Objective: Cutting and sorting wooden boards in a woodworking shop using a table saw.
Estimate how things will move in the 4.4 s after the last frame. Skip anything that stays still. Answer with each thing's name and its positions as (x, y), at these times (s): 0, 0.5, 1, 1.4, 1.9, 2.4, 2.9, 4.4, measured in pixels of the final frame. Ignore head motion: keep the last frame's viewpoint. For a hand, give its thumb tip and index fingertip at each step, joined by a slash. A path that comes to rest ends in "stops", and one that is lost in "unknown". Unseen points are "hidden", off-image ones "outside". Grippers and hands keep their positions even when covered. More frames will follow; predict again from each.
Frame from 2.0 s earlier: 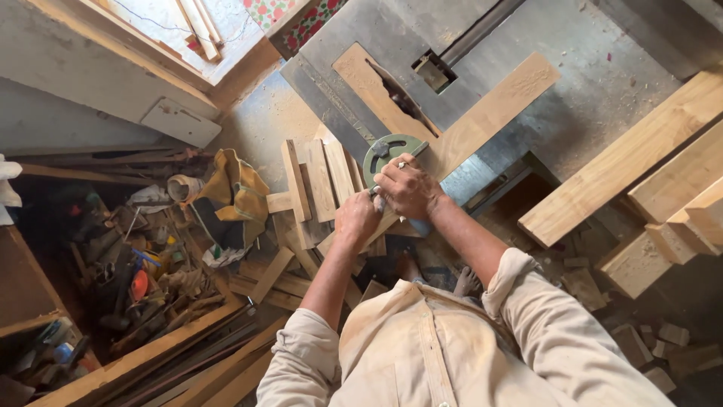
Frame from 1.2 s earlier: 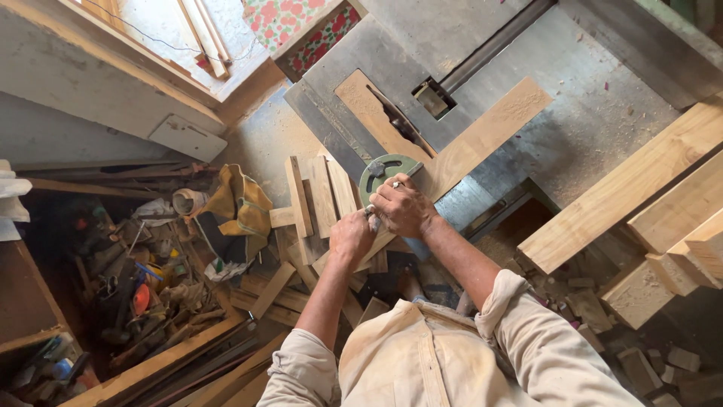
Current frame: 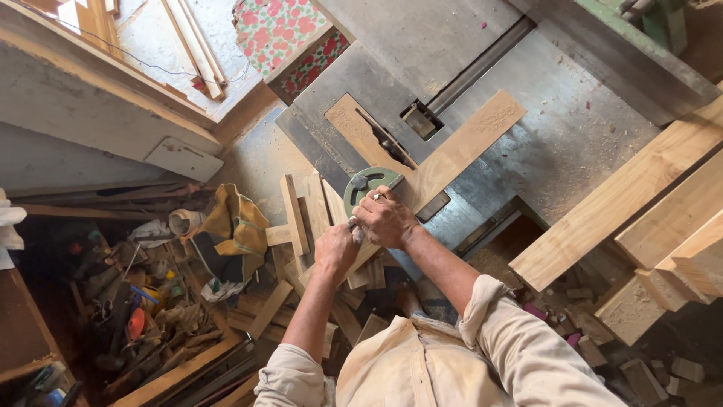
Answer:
green miter gauge: (371, 189) (369, 186) (370, 184) (369, 183) (368, 181) (364, 179) (362, 179) (387, 225)
flat wooden board: (424, 185) (422, 181) (421, 179) (420, 177) (416, 176) (410, 176) (405, 181) (374, 376)
short wooden offcut: hidden hidden hidden hidden hidden hidden (461, 129) (435, 153)
left hand: (360, 229)/(350, 237) (358, 226)/(350, 235) (359, 224)/(349, 233) (357, 222)/(347, 232) (355, 219)/(345, 230) (351, 216)/(342, 226) (350, 215)/(342, 225) (355, 377)/(349, 398)
right hand: (355, 218)/(356, 214) (355, 216)/(356, 212) (355, 215)/(355, 210) (354, 212)/(354, 208) (353, 209)/(352, 206) (348, 207)/(348, 204) (346, 207)/(348, 203) (436, 192)/(424, 178)

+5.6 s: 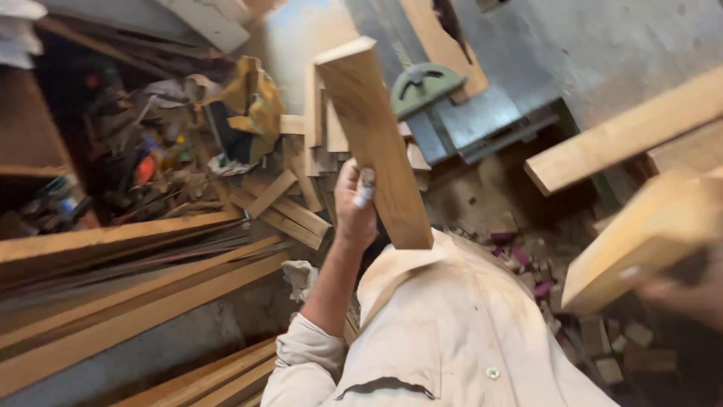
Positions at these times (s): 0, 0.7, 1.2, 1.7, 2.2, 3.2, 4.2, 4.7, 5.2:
green miter gauge: (425, 88) (425, 88) (425, 88) (425, 88) (447, 76) stops
flat wooden board: (375, 145) (447, 166) (485, 160) (450, 129) (451, 116) (453, 108) stops
left hand: (378, 174)/(383, 166) (443, 197)/(443, 184) (450, 176)/(443, 144) (420, 136)/(397, 142) (428, 112)/(412, 123) (434, 99)/(417, 113) stops

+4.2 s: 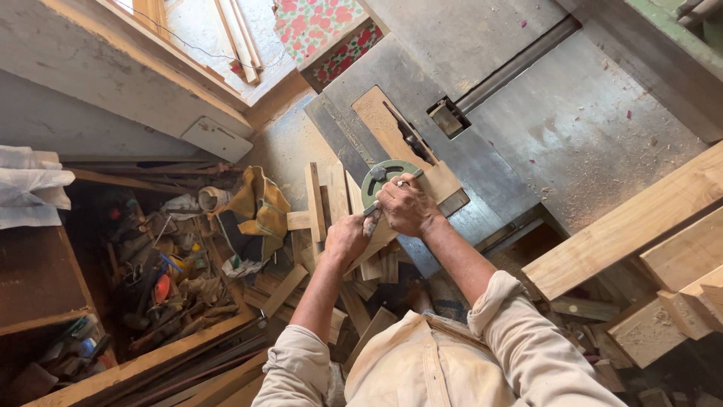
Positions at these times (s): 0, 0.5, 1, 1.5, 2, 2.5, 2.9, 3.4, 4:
green miter gauge: (390, 182) (391, 182) (393, 182) (391, 178) (392, 176) (389, 172) (385, 170) stops
flat wooden board: (398, 217) (398, 217) (399, 216) (398, 212) (397, 211) (394, 207) (390, 203) (388, 201) (383, 200)
left hand: (375, 216)/(369, 222) (379, 217)/(372, 227) (380, 215)/(369, 226) (379, 212)/(370, 222) (377, 211)/(367, 222) (375, 206)/(365, 218) (373, 202)/(363, 214) (371, 198)/(362, 210) (367, 198)/(361, 210)
right hand: (379, 203)/(382, 201) (383, 206)/(384, 201) (383, 204)/(385, 200) (381, 201)/(385, 198) (380, 199)/(384, 196) (378, 195)/(381, 193) (375, 190)/(378, 189) (372, 188)/(375, 185) (371, 187)/(372, 183)

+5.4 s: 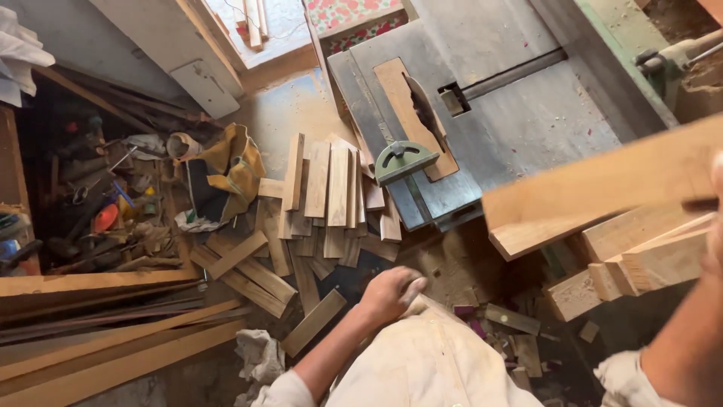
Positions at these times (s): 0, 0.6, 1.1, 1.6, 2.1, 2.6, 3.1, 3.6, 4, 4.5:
green miter gauge: (403, 161) (403, 161) (403, 161) (403, 161) (403, 161) (403, 161) (403, 161) (403, 161) (403, 161) (429, 160)
flat wooden board: (610, 181) (529, 72) (613, 192) (362, 264) (304, 250) hidden hidden hidden hidden hidden
long pale wooden plank: (542, 232) (542, 232) (542, 232) (542, 232) (542, 232) (542, 232) (671, 215) (632, 212) (473, 189) (475, 176)
left hand: (423, 284)/(419, 282) (362, 306)/(358, 307) (383, 276)/(380, 271) (351, 330)/(326, 296) (319, 276)/(280, 272) (376, 284)/(366, 280) (583, 266)/(585, 222) (475, 260)/(486, 232) (375, 271)/(373, 230) (390, 237)/(381, 194)
right hand: (718, 181)/(702, 172) (568, 62)/(581, 63) (686, 243)/(706, 220) (410, 284)/(409, 273) (433, 316)/(437, 311) (562, 265)/(561, 267) (619, 328)/(615, 327) (557, 319)/(557, 311) (427, 260)/(428, 253) (408, 196)/(409, 177)

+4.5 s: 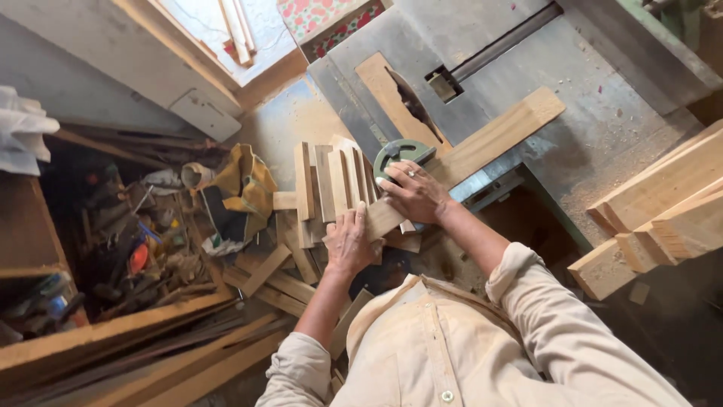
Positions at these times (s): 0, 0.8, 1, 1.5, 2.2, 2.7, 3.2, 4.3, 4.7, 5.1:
green miter gauge: (400, 158) (402, 155) (401, 154) (400, 152) (396, 149) (393, 149) (391, 147) (387, 146) stops
long pale wooden plank: (463, 161) (458, 150) (458, 146) (461, 144) (463, 139) (461, 138) (460, 135) (455, 131) stops
left hand: (379, 245)/(361, 202) (390, 184)/(377, 194) (392, 180)/(377, 196) (390, 180)/(380, 189) (387, 176)/(376, 186) (386, 174)/(374, 184) (384, 171)/(375, 180) (381, 167)/(368, 180) stops
right hand: (386, 201)/(383, 181) (389, 180)/(389, 168) (390, 176)/(390, 166) (388, 172)/(390, 167) (390, 167)/(390, 164) (389, 164)/(388, 161) (387, 161)/(387, 158) (384, 156)/(385, 154) stops

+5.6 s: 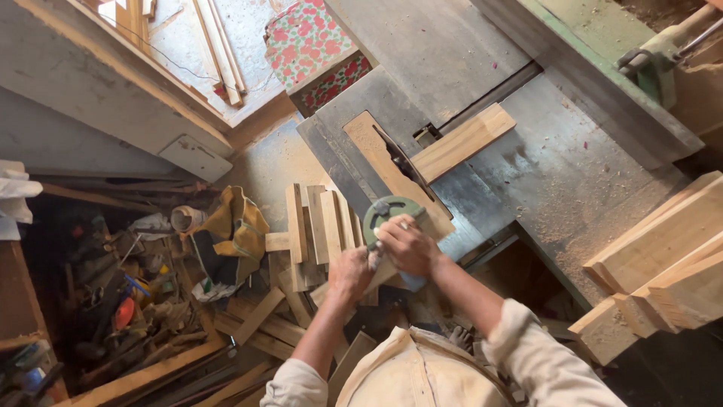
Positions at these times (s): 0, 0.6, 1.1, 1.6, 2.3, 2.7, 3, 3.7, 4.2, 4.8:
green miter gauge: (390, 217) (395, 233) (395, 233) (395, 233) (395, 233) (395, 233) (395, 233) (386, 220) (358, 196) (388, 213)
long pale wooden plank: (386, 260) (369, 358) (373, 366) (297, 336) (367, 335) (405, 322) (407, 295) (400, 270) (397, 269) (408, 264)
short wooden offcut: (463, 142) (447, 149) (463, 188) (468, 284) hidden hidden hidden hidden hidden hidden
left hand: (378, 250)/(370, 255) (355, 348)/(349, 367) (347, 370)/(346, 383) (297, 368)/(309, 362) (376, 355)/(366, 332) (327, 331)/(339, 319) (344, 324)/(345, 314) (376, 279)/(364, 275) (378, 258)/(364, 263) (383, 264)/(377, 268)
right hand: (382, 245)/(377, 234) (434, 181)/(420, 153) (450, 218)/(440, 192) (461, 314)/(473, 264) outside/(490, 386) (427, 338)/(407, 317) (407, 313)/(393, 300) (380, 271)/(376, 258) (389, 266)/(390, 254) (385, 263)/(390, 256)

